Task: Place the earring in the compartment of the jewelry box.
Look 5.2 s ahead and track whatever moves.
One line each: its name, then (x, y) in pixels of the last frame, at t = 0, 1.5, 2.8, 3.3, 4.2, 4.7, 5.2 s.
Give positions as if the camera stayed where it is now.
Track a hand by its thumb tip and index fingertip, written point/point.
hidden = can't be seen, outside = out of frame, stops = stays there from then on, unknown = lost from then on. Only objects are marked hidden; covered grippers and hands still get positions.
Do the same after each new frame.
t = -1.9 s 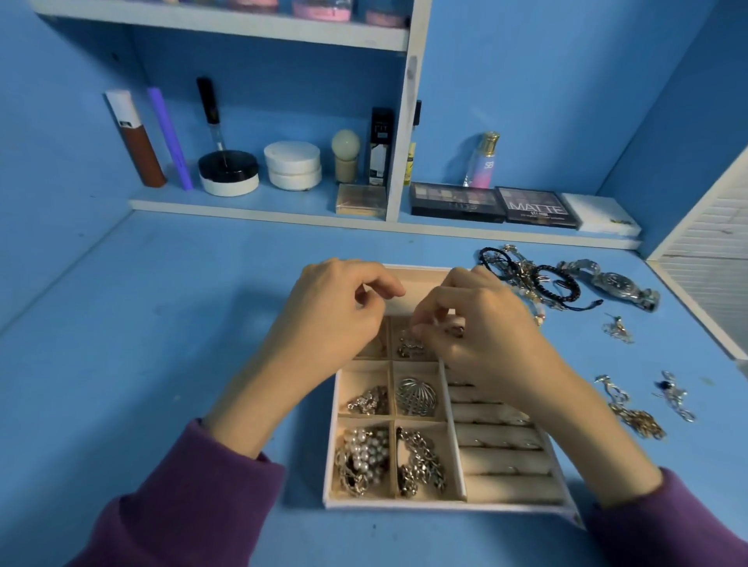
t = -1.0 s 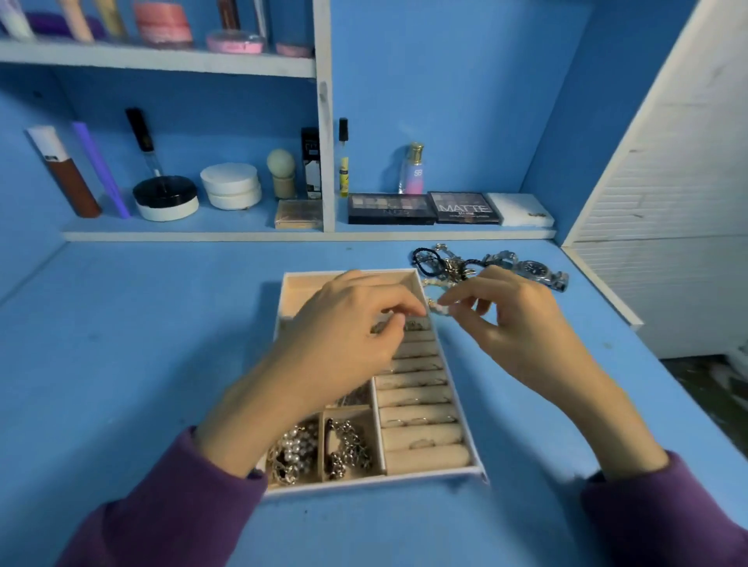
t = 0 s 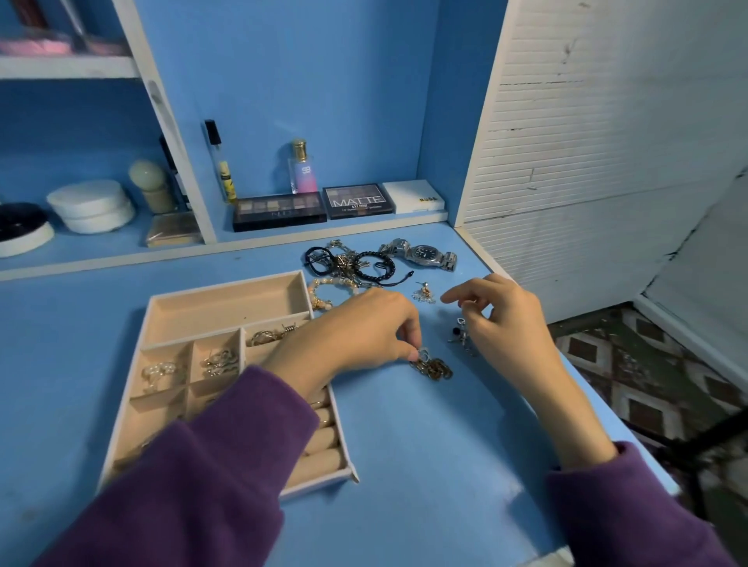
small silver earring: (422, 354) (430, 318) (347, 313) (209, 325) (155, 328) (165, 332) (227, 358)
dangling earring with black bead: (459, 332) (448, 335) (393, 321) (268, 340) (108, 517) hidden hidden
left hand: (424, 353)/(423, 349) (428, 319)/(427, 318) (343, 313)/(350, 310) (204, 335)/(207, 325) (144, 338)/(142, 330) (160, 338)/(156, 332) (229, 349)/(230, 347)
right hand: (470, 302)/(441, 299) (455, 331)/(435, 307) (397, 302)/(376, 278) (283, 313)/(247, 295) (134, 491)/(80, 481) (270, 309)/(245, 311) (310, 297)/(298, 296)

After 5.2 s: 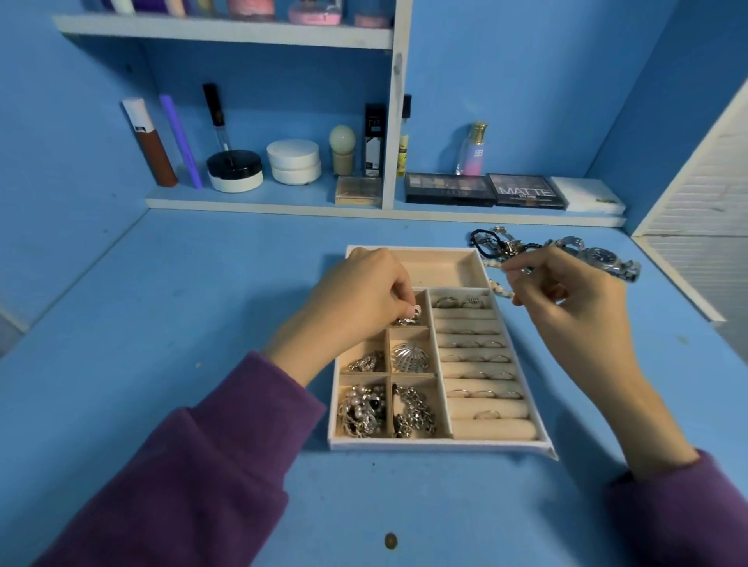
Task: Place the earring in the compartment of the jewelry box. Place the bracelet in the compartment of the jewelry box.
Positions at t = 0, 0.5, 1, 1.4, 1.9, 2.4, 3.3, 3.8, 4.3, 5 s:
gold chain bracelet: (615, 375) (615, 375) (615, 375) (621, 378) (596, 331) (491, 285) (429, 339) (415, 368) (414, 409) (414, 409)
left hand: (420, 306)/(420, 304) (455, 283)/(453, 282) (609, 365)/(621, 346) (613, 372)/(609, 370) (609, 296)/(612, 296) (472, 301)/(474, 297) (351, 272)/(358, 265) (353, 274)/(361, 266) (352, 276)/(362, 268) (419, 280)/(431, 271)
right hand: (513, 274)/(501, 271) (538, 282)/(523, 280) (643, 309)/(628, 304) (646, 308)/(628, 302) (593, 339)/(577, 310) (544, 267)/(536, 272) (431, 306)/(430, 315) (416, 334)/(414, 346) (422, 368)/(402, 369) (513, 323)/(487, 330)

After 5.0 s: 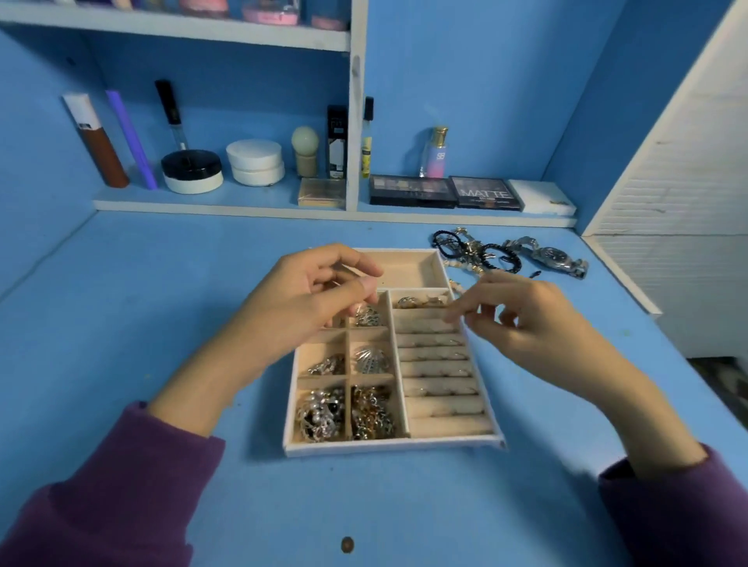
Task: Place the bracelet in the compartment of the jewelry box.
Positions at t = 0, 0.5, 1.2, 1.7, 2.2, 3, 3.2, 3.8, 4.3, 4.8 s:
gold cluster earring: hidden hidden (559, 284) (533, 279) (418, 289) (317, 336) (314, 341) (317, 355) stops
pale beaded bracelet: (462, 277) (469, 280) (479, 285) (462, 264) (335, 243) (316, 240) (315, 240) (315, 244) (350, 273) (338, 274)
left hand: (375, 282)/(387, 273) (539, 303)/(548, 304) (479, 283)/(474, 280) (456, 233)/(461, 237) (315, 216)/(323, 218) (295, 218)/(304, 220) (294, 217)/(304, 219) (299, 219)/(306, 223) (321, 259)/(348, 268) (308, 269)/(337, 272)
right hand: (469, 322)/(443, 329) (543, 288)/(546, 288) (580, 270)/(563, 260) (550, 262)/(539, 250) (429, 259)/(417, 247) (319, 313)/(291, 310) (315, 321)/(286, 312) (383, 274)/(361, 271) (432, 263)/(407, 255) (470, 251)/(446, 242)

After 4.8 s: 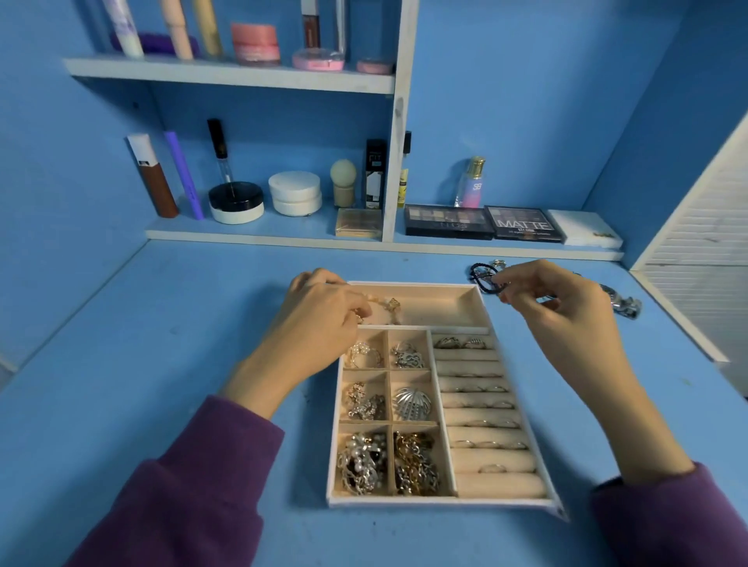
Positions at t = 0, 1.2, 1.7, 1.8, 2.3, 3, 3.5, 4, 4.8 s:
pale beaded bracelet: (376, 309) (361, 315) (361, 315) (361, 315) (361, 315) (361, 315) (361, 315) hidden hidden
thin black cord bracelet: (487, 277) (374, 295) (375, 306) stops
black braided bracelet: (545, 296) (545, 296) (545, 296) (545, 296) (536, 296) (567, 275) (522, 256) (361, 291) (382, 307)
long silver link chain: (499, 265) (499, 265) (499, 265) (499, 265) (499, 265) (527, 299) (475, 168) (392, 85) (438, 100)
left hand: (347, 303)/(375, 307) (310, 287)/(349, 262) (316, 289)/(353, 269) (324, 289)/(362, 268) (470, 264)/(502, 259) (519, 293)/(514, 286) (473, 108)/(490, 112) outside (365, 120)/(374, 116)
right hand: (515, 291)/(490, 283) (395, 303)/(387, 300) (411, 303)/(390, 294) (454, 289)/(437, 282) (549, 300)/(541, 304) (582, 261)/(576, 273) (536, 242)/(531, 251) (372, 275)/(372, 285) (495, 76)/(475, 93)

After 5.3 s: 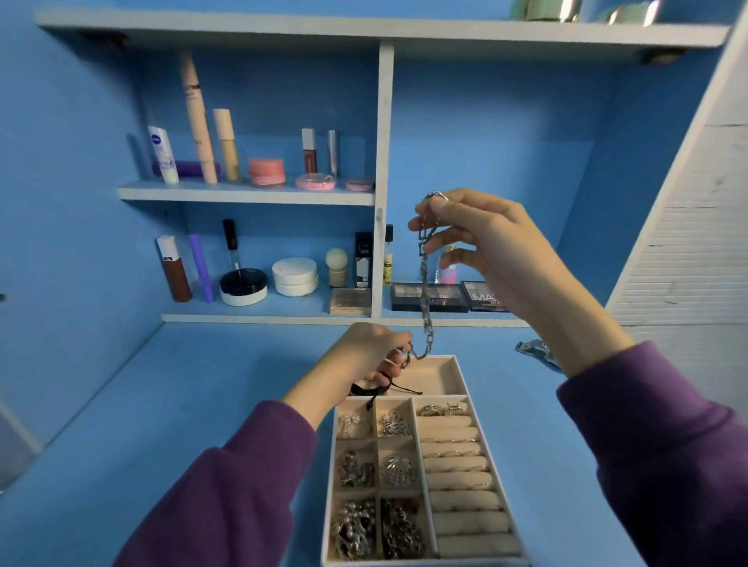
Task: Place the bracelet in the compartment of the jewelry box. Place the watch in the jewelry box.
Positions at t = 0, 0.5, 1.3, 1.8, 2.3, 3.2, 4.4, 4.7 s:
long silver link chain: (425, 292) (413, 306) (391, 379) (405, 381) stops
silver wristwatch: (538, 352) (538, 352) (538, 352) (538, 352) (534, 349) (429, 327) (409, 341) (409, 350)
left hand: (411, 336)/(409, 352) (384, 374)/(388, 368) (374, 376)/(373, 379) (373, 379)/(376, 381) (415, 348)/(419, 352) (396, 313)/(400, 318) (420, 314)/(430, 351) (416, 337)/(424, 349)
right hand: (430, 204)/(417, 217) (421, 220)/(409, 234) (411, 368)/(391, 371) (496, 341)/(483, 330) (539, 345)/(546, 350) (444, 326)/(450, 335) (414, 339)/(409, 332) (426, 332)/(409, 346)

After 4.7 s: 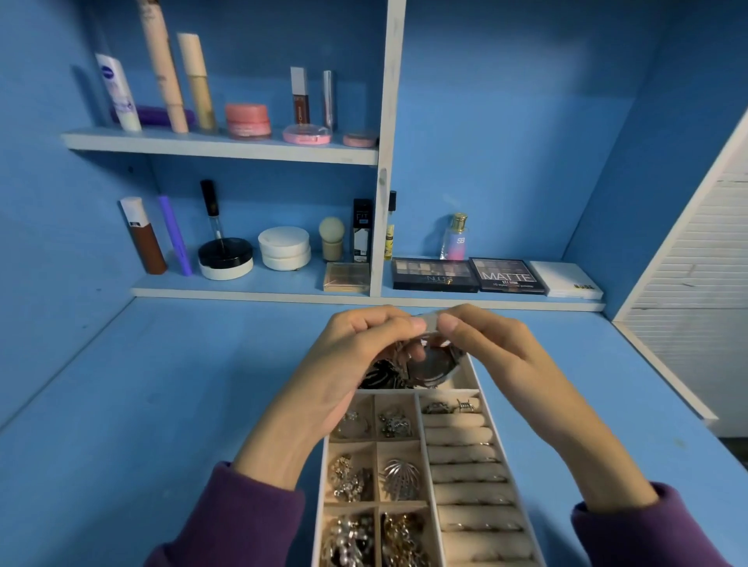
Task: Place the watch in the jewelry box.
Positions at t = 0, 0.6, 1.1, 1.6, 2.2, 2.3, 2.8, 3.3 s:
silver wristwatch: (430, 354) (427, 320) (432, 329) (447, 360) (440, 367) stops
beige compartment jewelry box: (421, 452) (421, 452) (421, 452) (421, 452) (421, 452) (421, 452) (407, 415) (406, 415)
left hand: (428, 327)/(437, 342) (417, 308)/(421, 326) (432, 293)/(416, 337) (428, 353)/(429, 333) (406, 326)/(417, 326) (400, 332)/(409, 337) (332, 325)/(332, 337) (285, 389)/(308, 392)
right hand: (441, 321)/(418, 336) (430, 350)/(410, 319) (436, 354)/(446, 316) (442, 381)/(441, 339) (458, 353)/(455, 346) (468, 348)/(461, 342) (502, 338)/(498, 335) (505, 383)/(488, 365)

